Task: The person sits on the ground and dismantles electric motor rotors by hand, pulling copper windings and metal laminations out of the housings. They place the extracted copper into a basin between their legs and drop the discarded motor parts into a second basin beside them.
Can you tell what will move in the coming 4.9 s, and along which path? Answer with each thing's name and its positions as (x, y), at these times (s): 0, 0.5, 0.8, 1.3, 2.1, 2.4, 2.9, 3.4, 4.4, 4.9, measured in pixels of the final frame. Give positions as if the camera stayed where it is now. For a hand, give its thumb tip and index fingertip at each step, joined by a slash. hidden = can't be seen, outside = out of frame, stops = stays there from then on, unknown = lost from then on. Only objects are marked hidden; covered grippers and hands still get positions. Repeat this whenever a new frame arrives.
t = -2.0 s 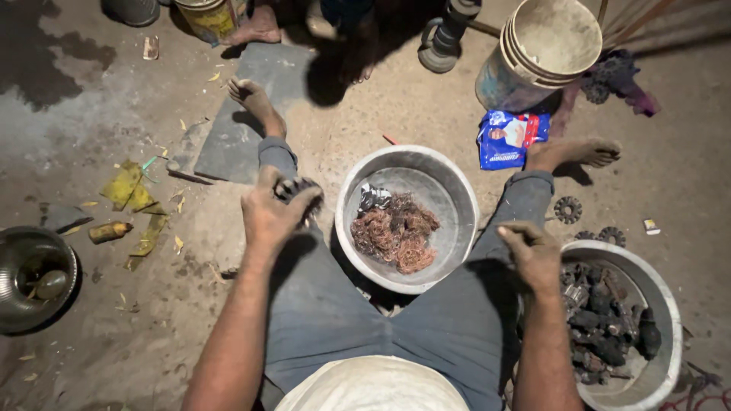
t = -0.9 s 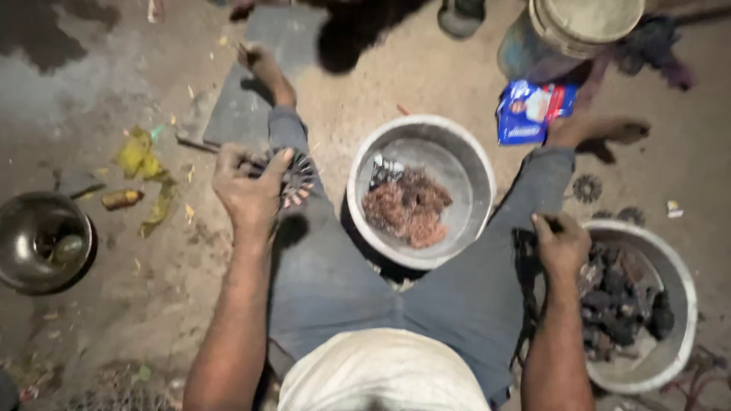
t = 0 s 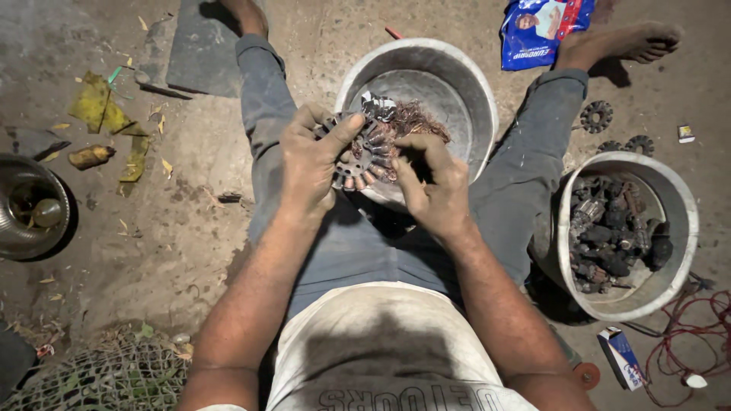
round toothed motor stator with copper windings: (358, 151) (365, 142) (372, 143) (364, 126) (386, 152) (396, 156) (388, 156) (381, 144) (364, 147) (387, 152)
thin copper wire strand: (394, 156) (398, 162) (405, 160) (414, 157) (414, 164) (424, 169) (422, 156) (429, 169) (441, 163) (427, 161)
left hand: (358, 118)/(336, 123) (379, 133)/(340, 130) (392, 133)/(352, 129) (373, 100)/(345, 107) (399, 137)/(376, 141) (407, 136)/(387, 134) (381, 124)/(374, 134) (401, 137)/(368, 135) (363, 121)/(350, 127) (392, 126)/(372, 135)
right hand: (400, 159)/(403, 142) (408, 167)/(401, 155) (408, 174)/(406, 161) (425, 162)/(425, 153) (419, 173)/(419, 159) (428, 172)/(426, 164) (432, 161)/(427, 155) (440, 173)/(439, 168) (450, 162)/(447, 159) (432, 166)/(425, 157)

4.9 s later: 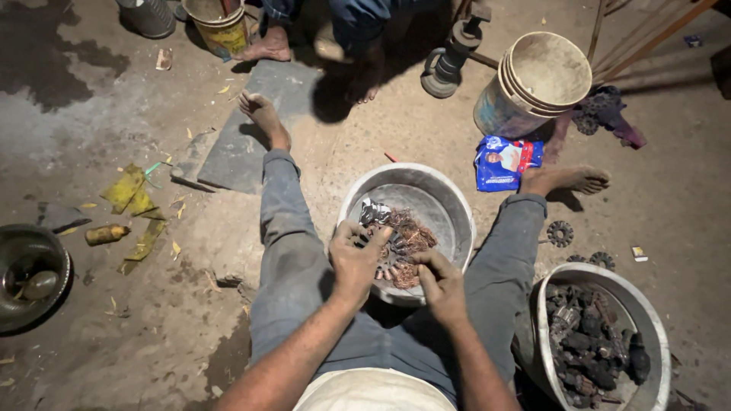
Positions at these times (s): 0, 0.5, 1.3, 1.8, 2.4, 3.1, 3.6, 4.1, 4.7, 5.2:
round toothed motor stator with copper windings: (382, 251) (384, 249) (384, 259) (382, 247) (385, 255) (377, 261) (374, 261) (381, 256) (364, 243) (382, 255)
thin copper wire strand: (415, 261) (410, 262) (410, 269) (426, 267) (417, 268) (431, 274) (426, 264) (410, 263) (431, 268) (412, 268)
left hand: (387, 231)/(371, 236) (392, 234)/(374, 236) (387, 243)/(386, 232) (391, 241)/(382, 230) (391, 246)/(387, 236) (383, 254)/(376, 242) (378, 249)/(373, 242) (375, 238)/(377, 234) (375, 236)/(364, 226) (390, 246)/(380, 234)
right hand: (419, 266)/(413, 259) (414, 270)/(414, 256) (417, 276)/(417, 266) (437, 272)/(434, 264) (422, 273)/(421, 265) (444, 281)/(441, 274) (439, 268)/(436, 260) (416, 267)/(414, 259) (445, 272)/(442, 266) (422, 277)/(416, 257)

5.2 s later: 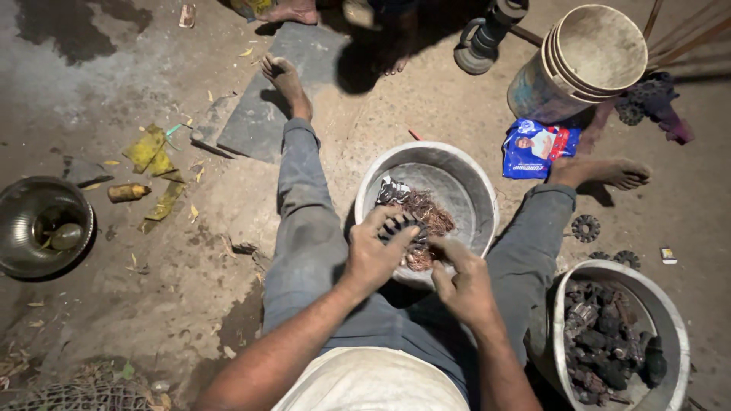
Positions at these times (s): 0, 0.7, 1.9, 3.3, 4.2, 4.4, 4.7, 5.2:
thin copper wire strand: (432, 251) (434, 257) (450, 240) (453, 251) (441, 246) (438, 253) (439, 257) (448, 262)
left hand: (411, 227)/(401, 214) (405, 224)/(405, 220) (405, 219)/(398, 209) (408, 230)/(404, 220) (419, 227)/(411, 219) (420, 234)/(412, 228) (415, 223)/(410, 218) (403, 224)/(403, 218)
right hand: (442, 261)/(437, 240) (443, 262)/(442, 257) (458, 246)/(458, 233) (464, 256)/(459, 252) (444, 254)/(445, 240) (444, 260)/(444, 248) (447, 266)/(446, 256) (462, 265)/(460, 261)

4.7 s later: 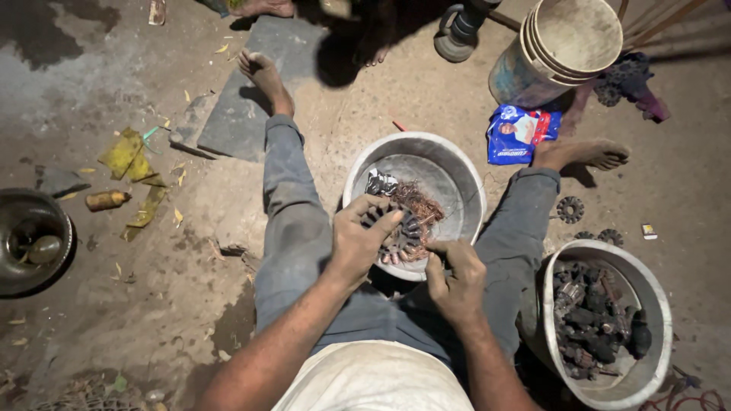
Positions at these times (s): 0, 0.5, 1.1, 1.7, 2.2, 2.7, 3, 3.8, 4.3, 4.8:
round toothed motor stator with copper windings: (391, 232) (384, 232) (386, 234) (391, 236) (385, 231) (381, 236) (377, 227) (385, 223) (383, 222) (379, 219)
thin copper wire strand: (426, 247) (435, 251) (443, 245) (416, 244) (428, 250) (434, 249) (424, 248) (411, 234) (422, 235) (418, 235)
left hand: (401, 215)/(396, 210) (389, 216)/(389, 211) (393, 217)/(392, 209) (399, 229)/(391, 221) (388, 213)/(381, 206) (388, 217)/(379, 209) (376, 208)/(374, 205) (394, 214)/(383, 203) (390, 202)/(383, 199) (367, 194)/(370, 194)
right hand: (434, 255)/(433, 245) (449, 254)/(447, 250) (453, 245)/(451, 243) (423, 247)/(421, 237) (437, 254)/(434, 250) (445, 252)/(438, 248) (435, 250)/(431, 247) (421, 239)/(417, 233) stops

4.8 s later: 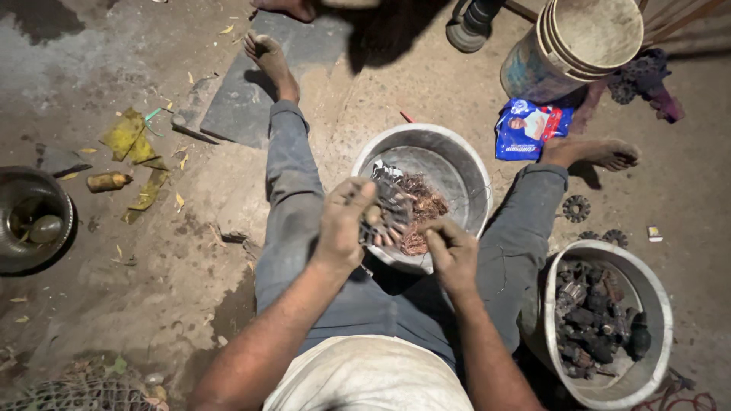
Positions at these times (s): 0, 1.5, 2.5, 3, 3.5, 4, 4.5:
round toothed motor stator with copper windings: (383, 212) (380, 211) (389, 217) (380, 200) (392, 222) (384, 225) (392, 228)
thin copper wire strand: (421, 229) hidden hidden (405, 240) (439, 233) (420, 234) (423, 246)
left hand: (372, 186)/(374, 186) (388, 191)/(384, 191) (383, 192)/(379, 191) (376, 181)/(369, 172) (391, 204)/(392, 194) (379, 208)/(384, 197) (379, 212)/(388, 202)
right hand: (429, 231)/(422, 230) (409, 250)/(431, 210) (420, 246)/(423, 228) (413, 247)/(411, 235) (449, 236)/(447, 230) (427, 239)/(425, 232) (428, 249)/(421, 259)

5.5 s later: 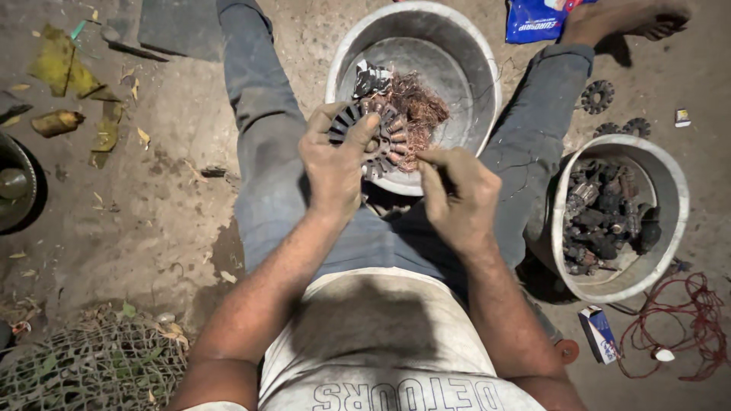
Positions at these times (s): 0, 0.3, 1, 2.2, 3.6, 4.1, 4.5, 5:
round toothed motor stator with copper windings: (371, 139) (365, 127) (346, 133) (364, 126) (288, 104) (339, 127) (332, 129) (292, 99)
thin copper wire strand: (417, 159) (412, 169) (467, 142) (413, 133) (500, 125) (467, 132) (433, 140) (451, 136)
left hand: (372, 120)/(356, 106) (378, 117)/(353, 104) (349, 111)/(338, 95) (366, 103)/(352, 95) (287, 82)/(269, 68) (339, 105)/(328, 93) (344, 111)/(323, 93) (296, 75)/(284, 66)
right hand: (428, 159)/(428, 152) (428, 170)/(429, 166) (489, 143)/(499, 148) (418, 146)/(414, 125) (526, 130)/(521, 128) (438, 153)/(433, 126) (443, 143)/(436, 134) (473, 140)/(466, 136)

